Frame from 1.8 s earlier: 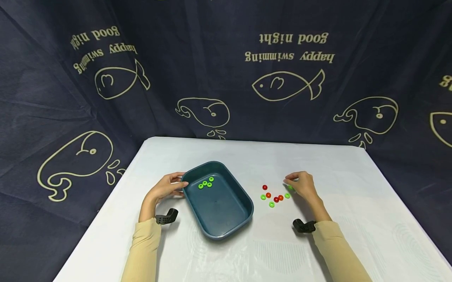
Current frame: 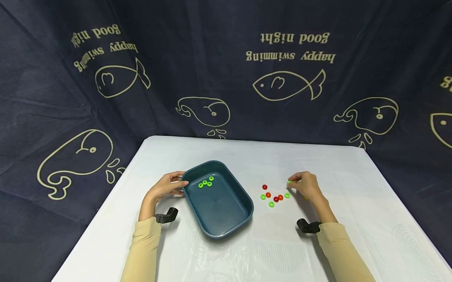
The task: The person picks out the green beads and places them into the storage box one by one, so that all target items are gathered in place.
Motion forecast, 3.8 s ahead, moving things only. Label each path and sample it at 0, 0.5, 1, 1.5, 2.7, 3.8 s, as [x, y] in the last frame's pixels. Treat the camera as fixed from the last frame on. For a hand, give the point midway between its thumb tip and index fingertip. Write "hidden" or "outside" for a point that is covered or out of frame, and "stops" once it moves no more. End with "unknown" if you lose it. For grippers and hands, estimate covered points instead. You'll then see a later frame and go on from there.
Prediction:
green ring bead: [290, 183] [288, 178] [283, 173] [274, 168] [242, 158] [212, 165]
right hand: [290, 184] [288, 179] [283, 175] [274, 169] [240, 159] [210, 168]

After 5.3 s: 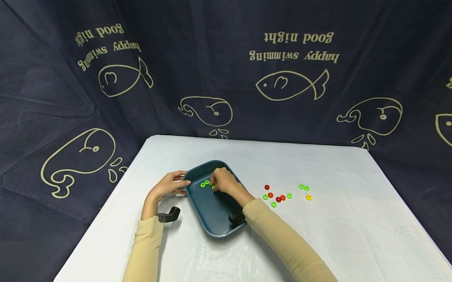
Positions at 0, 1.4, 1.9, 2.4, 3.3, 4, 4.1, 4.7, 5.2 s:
right hand: [212, 188] [225, 165] [240, 161] [256, 161] [277, 171] [303, 180] [306, 181] [309, 188] [310, 187]

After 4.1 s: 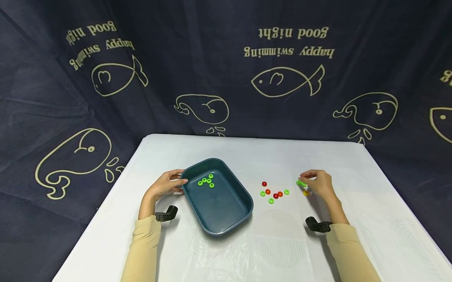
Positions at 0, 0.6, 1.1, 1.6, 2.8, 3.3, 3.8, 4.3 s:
green ring bead: [303, 185] [304, 183] [305, 182] [295, 171] [239, 157] [219, 160] [206, 172] [204, 182]
right hand: [302, 178] [305, 184] [306, 184] [296, 173] [238, 157] [218, 162] [204, 174] [202, 184]

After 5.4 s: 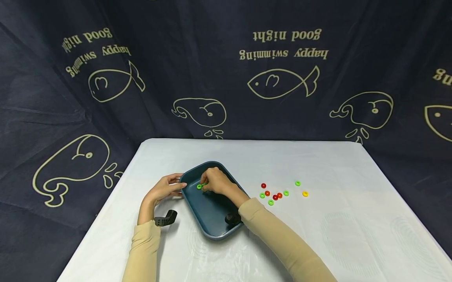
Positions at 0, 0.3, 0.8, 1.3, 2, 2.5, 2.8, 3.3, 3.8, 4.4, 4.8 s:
green ring bead: [297, 183] [297, 183] [297, 183] [297, 183] [297, 183] [297, 183] [297, 183] [298, 182] [296, 179] [275, 165] [247, 157]
right hand: [201, 187] [201, 183] [217, 172] [235, 167] [268, 165] [285, 170] [295, 176] [298, 183] [296, 180] [274, 166] [247, 158]

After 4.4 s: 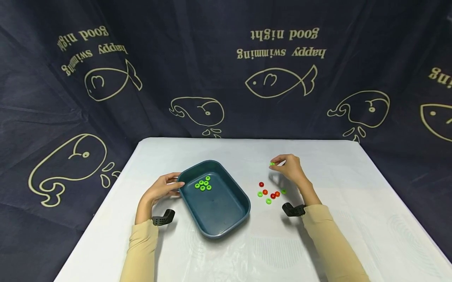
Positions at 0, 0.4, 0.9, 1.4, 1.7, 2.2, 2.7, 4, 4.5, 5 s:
green ring bead: [273, 164] [245, 156] [223, 157] [209, 168] [207, 175] [210, 182] stops
right hand: [272, 165] [245, 157] [222, 158] [207, 170] [205, 177] [211, 183] [208, 177] [250, 153] [270, 158] [281, 174]

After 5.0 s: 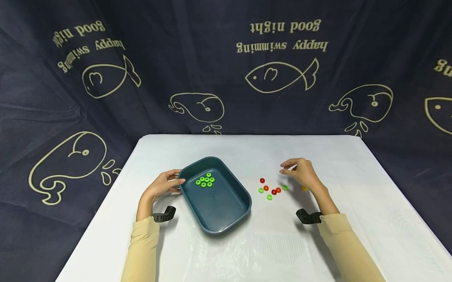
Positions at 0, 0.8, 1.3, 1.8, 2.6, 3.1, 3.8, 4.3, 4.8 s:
green ring bead: [285, 187] [285, 187] [285, 186] [278, 171] [218, 162] [198, 172] [191, 188] stops
right hand: [282, 170] [284, 190] [285, 188] [279, 173] [217, 163] [197, 174] [190, 188] [192, 184] [199, 170]

